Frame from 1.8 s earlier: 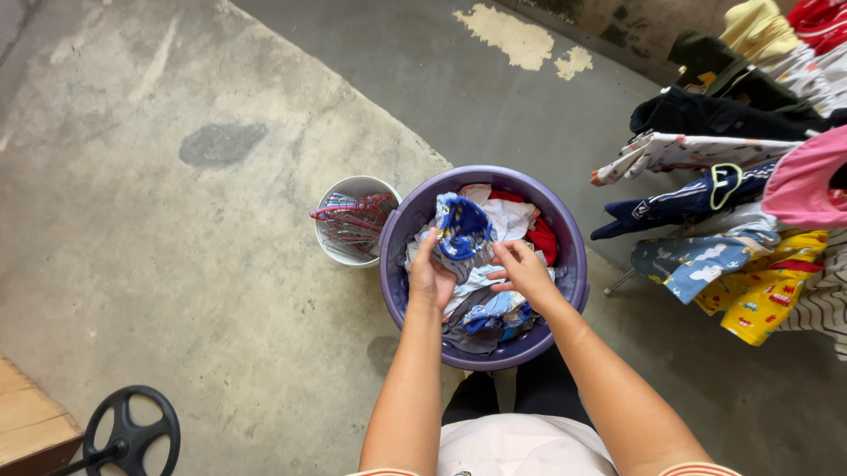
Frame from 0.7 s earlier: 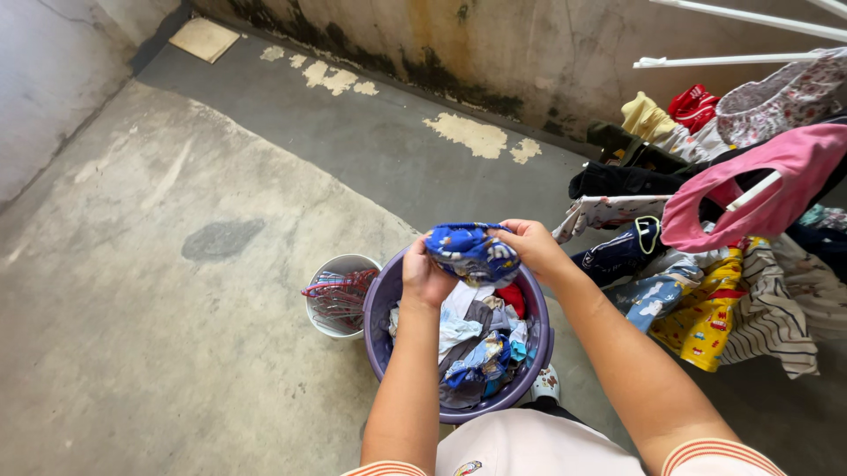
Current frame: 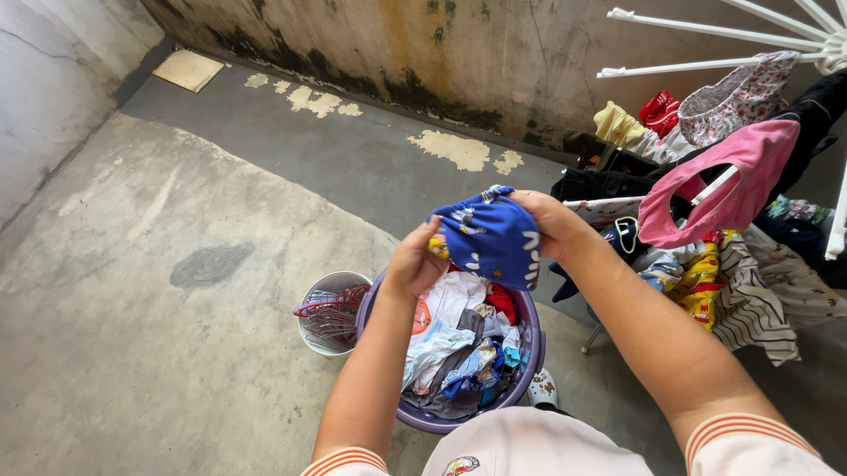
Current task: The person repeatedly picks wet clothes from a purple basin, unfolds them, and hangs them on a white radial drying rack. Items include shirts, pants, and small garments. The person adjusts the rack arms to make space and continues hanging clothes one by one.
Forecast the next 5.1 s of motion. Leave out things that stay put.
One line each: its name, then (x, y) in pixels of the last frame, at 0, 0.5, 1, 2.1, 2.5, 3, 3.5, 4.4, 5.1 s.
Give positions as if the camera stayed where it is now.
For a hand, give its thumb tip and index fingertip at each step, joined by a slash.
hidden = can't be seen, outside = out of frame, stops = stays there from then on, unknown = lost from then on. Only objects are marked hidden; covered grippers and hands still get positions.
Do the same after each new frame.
blue cartoon-print underpants: (490, 241) (471, 216) (474, 291) (516, 189) (531, 142) (622, 111) (681, 99) hidden hidden
pale blue underpants: (435, 350) (435, 350) (435, 350) (435, 350) (435, 350) (435, 350) (435, 350) (435, 350) (420, 339)
left hand: (434, 212)/(448, 219) (414, 226)/(410, 227) (435, 268)/(436, 263) (500, 159)/(508, 166) (516, 145)/(518, 148) (560, 123)/(569, 128) (594, 127)/(603, 134) (377, 313)/(386, 310) (392, 351)/(401, 349)
right hand: (503, 197)/(489, 206) (511, 224)/(517, 209) (487, 263)/(496, 256) (516, 158)/(508, 157) (526, 104)/(524, 104) (641, 59)/(642, 61) (718, 57)/(746, 45) (446, 307)/(445, 299) (434, 338)/(433, 333)

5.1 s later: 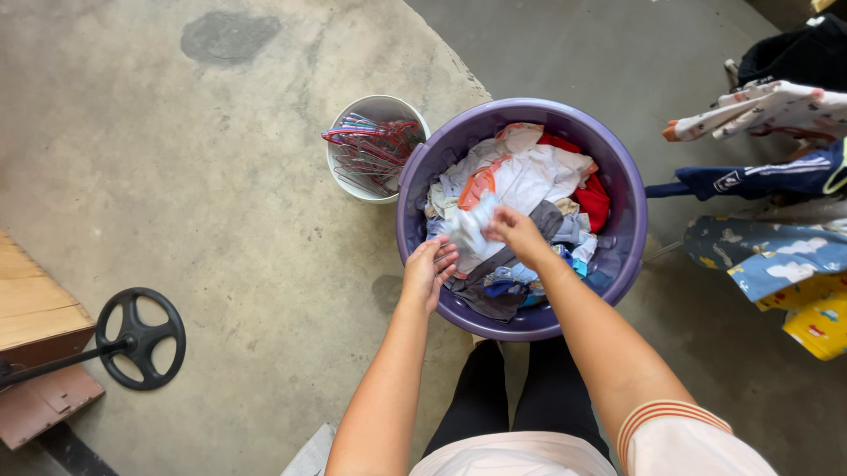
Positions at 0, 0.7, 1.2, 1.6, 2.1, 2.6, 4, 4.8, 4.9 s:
blue cartoon-print underpants: (513, 278) (521, 231) (551, 199) (603, 172) (670, 163) (680, 105) (803, 63) outside outside
pale blue underpants: (471, 227) (447, 211) stops
left hand: (436, 241)/(447, 239) (465, 246)/(474, 241) (533, 193)/(534, 190) (552, 168)/(574, 166) (672, 148)/(727, 158) (589, 167)/(573, 167) outside outside outside
right hand: (489, 229)/(487, 219) (521, 241)/(520, 230) (574, 206)/(577, 177) (677, 184)/(688, 165) (750, 126)/(721, 118) (838, 177)/(833, 150) outside outside outside

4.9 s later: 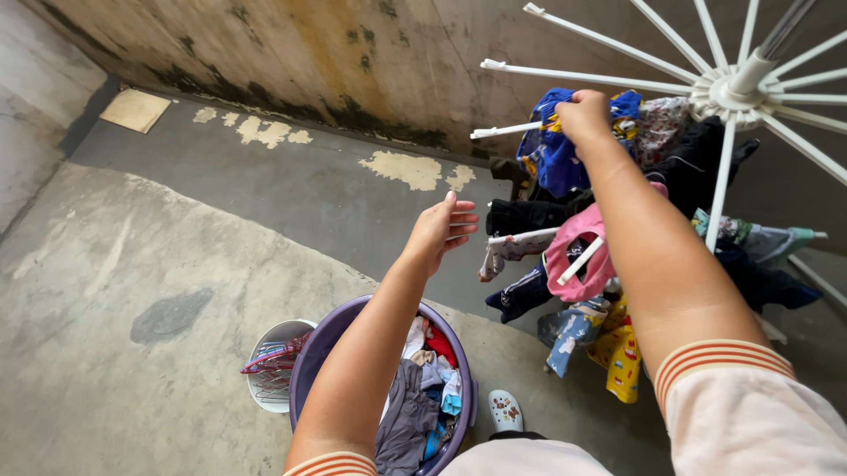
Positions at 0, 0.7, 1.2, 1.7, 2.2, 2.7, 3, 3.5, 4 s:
blue cartoon-print underpants: (557, 145) (606, 157) stops
pale blue underpants: (337, 392) (337, 392) (337, 392) (337, 392) (333, 367) (355, 364) (365, 338) (339, 322) (347, 361)
left hand: (451, 195)/(473, 209) (414, 244)/(432, 251) (318, 366)/(330, 365) (310, 405)/(322, 402) (345, 392)/(330, 386) (328, 353)/(337, 348) (339, 340)/(341, 324) (280, 326)/(305, 325) (325, 406)/(328, 387)
right hand: (559, 107)/(566, 101) (459, 192)/(468, 176) (380, 359)/(380, 351) (375, 415)/(377, 415) (333, 383)/(327, 382) (357, 362)/(355, 334) (382, 350)/(392, 332) (390, 278)/(361, 278) (344, 356)/(345, 355)

